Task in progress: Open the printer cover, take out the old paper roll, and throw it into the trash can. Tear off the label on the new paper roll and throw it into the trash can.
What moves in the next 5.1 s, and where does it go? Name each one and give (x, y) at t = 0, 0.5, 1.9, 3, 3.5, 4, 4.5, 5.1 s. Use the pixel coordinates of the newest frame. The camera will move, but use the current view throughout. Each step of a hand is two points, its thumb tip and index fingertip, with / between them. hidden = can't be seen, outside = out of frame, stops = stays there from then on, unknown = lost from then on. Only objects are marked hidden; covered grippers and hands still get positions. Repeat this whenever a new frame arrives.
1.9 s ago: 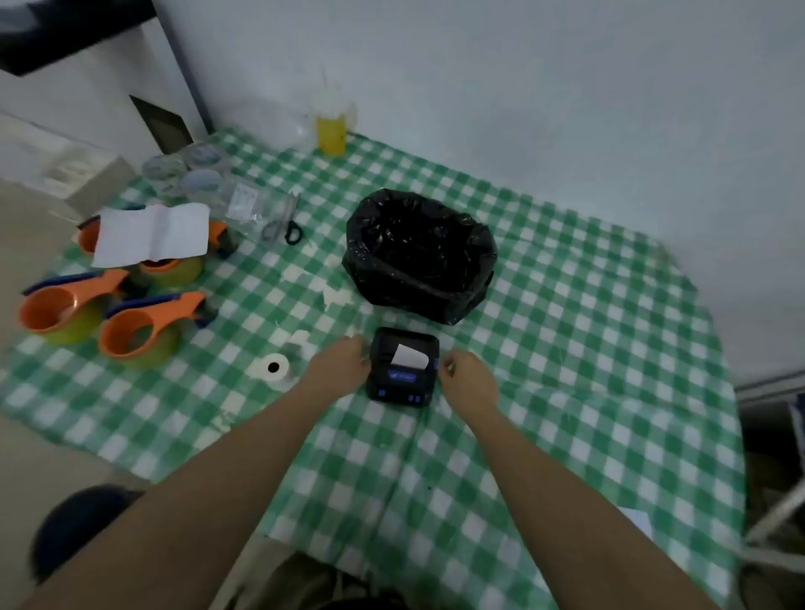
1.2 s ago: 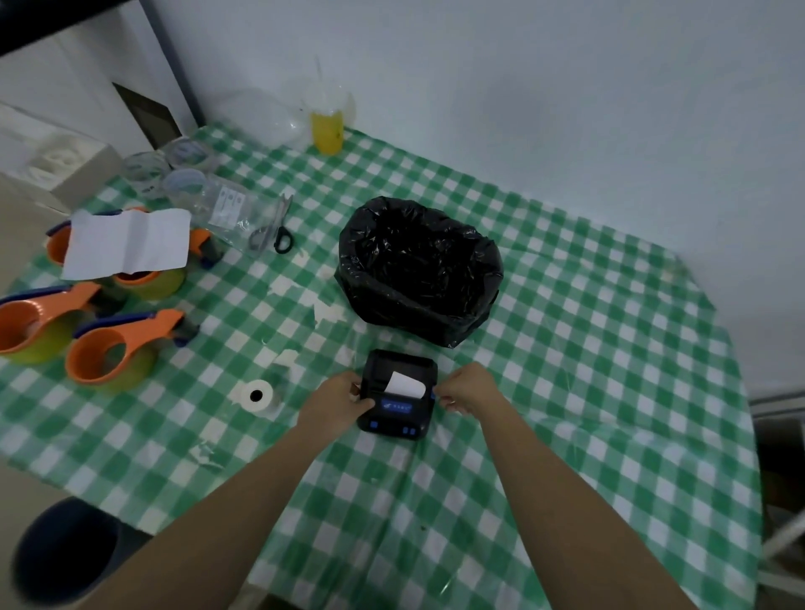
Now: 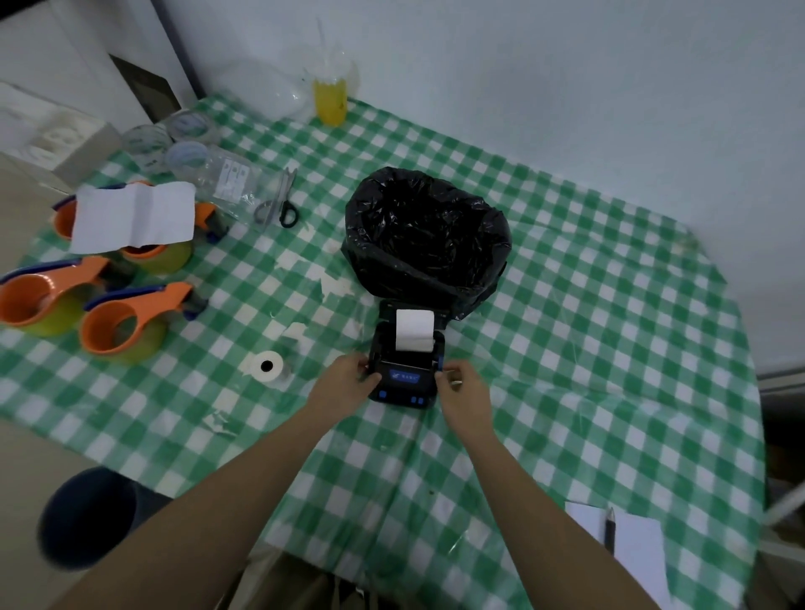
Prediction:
full white paper roll: (268, 367) (268, 367) hidden (405, 332) (402, 338) (414, 330) (413, 327) (386, 312)
small red-bordered label: hidden hidden hidden (400, 332) (402, 332) (415, 323) (418, 315) (452, 264)
left hand: (377, 373)/(370, 362) (381, 394)/(374, 356) (275, 377)/(272, 347) (391, 304)/(398, 326) (395, 295)/(391, 327) (410, 291)/(396, 328) (405, 283)/(395, 324) (373, 277)/(368, 303)
right hand: (439, 373)/(440, 370) (437, 386)/(432, 367) (375, 318)/(364, 310) (410, 328)/(405, 311) (416, 315)/(406, 318) (431, 300)/(422, 309) (445, 299)/(432, 313) (472, 279)/(455, 268)

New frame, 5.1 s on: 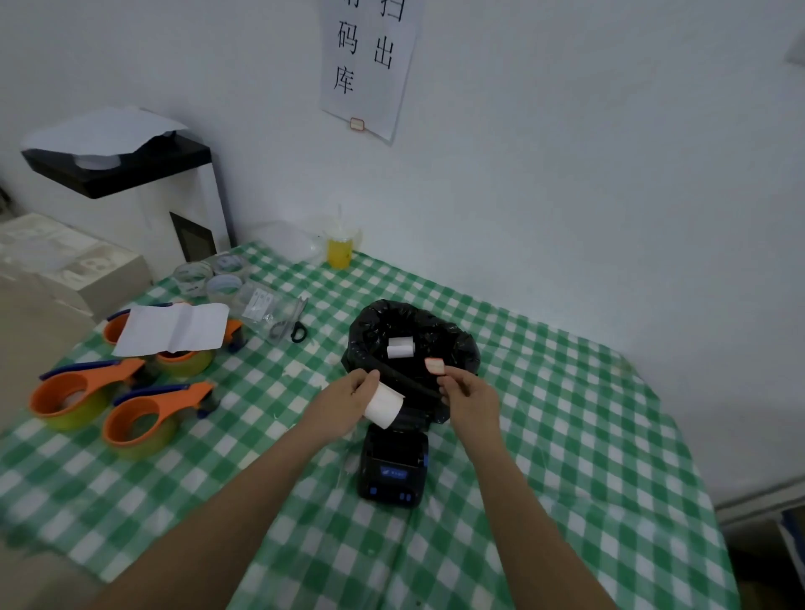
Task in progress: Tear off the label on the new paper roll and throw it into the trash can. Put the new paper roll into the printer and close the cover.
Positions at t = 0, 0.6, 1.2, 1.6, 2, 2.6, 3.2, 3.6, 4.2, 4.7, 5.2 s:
full white paper roll: (384, 405) (385, 376) (392, 377) (393, 392) (393, 407) (403, 402) (393, 435) (391, 441) (392, 443) (395, 445) (389, 453)
small red-bordered label: (435, 366) (419, 347) (418, 367) hidden hidden hidden hidden hidden hidden hidden hidden
left hand: (378, 372)/(371, 396) (380, 349)/(367, 372) (385, 350)/(379, 369) (388, 365)/(380, 388) (406, 422)/(390, 389) (405, 406)/(414, 381) (390, 427)/(388, 420) (368, 413)/(371, 398) (381, 410)/(387, 396) (372, 419)/(386, 408) (365, 441)/(381, 425)
right hand: (450, 377)/(437, 368) (421, 344)/(424, 345) (439, 358)/(432, 350) (398, 379)/(395, 369) (403, 407)/(397, 404) (415, 417)/(413, 377) (396, 449)/(400, 420) (392, 463)/(397, 441) (404, 466)/(402, 454) (401, 467)/(399, 467) (402, 464)/(401, 463)

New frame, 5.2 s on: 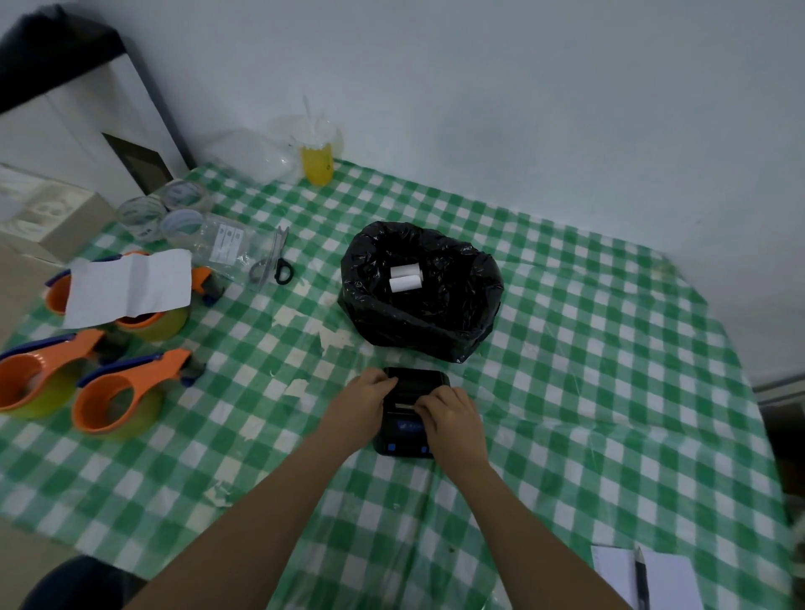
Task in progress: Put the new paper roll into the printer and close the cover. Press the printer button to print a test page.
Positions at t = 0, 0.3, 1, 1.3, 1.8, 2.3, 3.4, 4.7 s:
left hand: (376, 397)/(392, 375) (378, 406)/(393, 386) (392, 393)/(389, 389) (390, 395)/(382, 380) (393, 397)/(384, 390) (390, 449)/(380, 417) stops
right hand: (421, 417)/(420, 416) (422, 411)/(421, 416) (434, 406)/(443, 396) (430, 402)/(449, 389) (433, 399)/(446, 390) (457, 438)/(450, 439) (458, 450)/(453, 434) (457, 458)/(452, 441)

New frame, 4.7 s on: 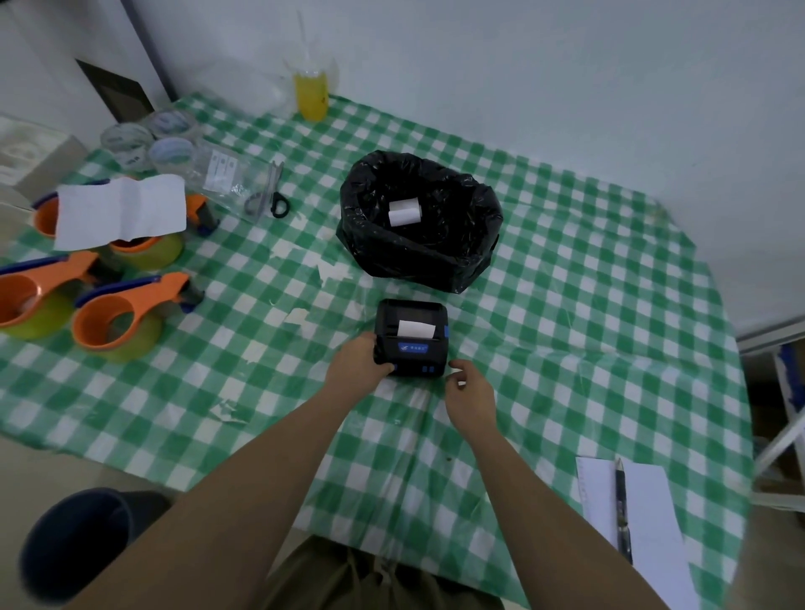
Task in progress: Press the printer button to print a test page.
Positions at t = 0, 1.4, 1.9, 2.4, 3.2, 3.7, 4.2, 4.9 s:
left hand: (394, 365)/(382, 344) (393, 367)/(381, 342) (391, 365)/(379, 340) (386, 367)/(379, 337) (377, 358)/(368, 339) (378, 359)/(376, 342) (376, 353)/(371, 335) (377, 352)/(373, 335)
right hand: (455, 376)/(450, 363) (445, 369)/(448, 356) (445, 370)/(449, 357) (434, 367)/(446, 338) stops

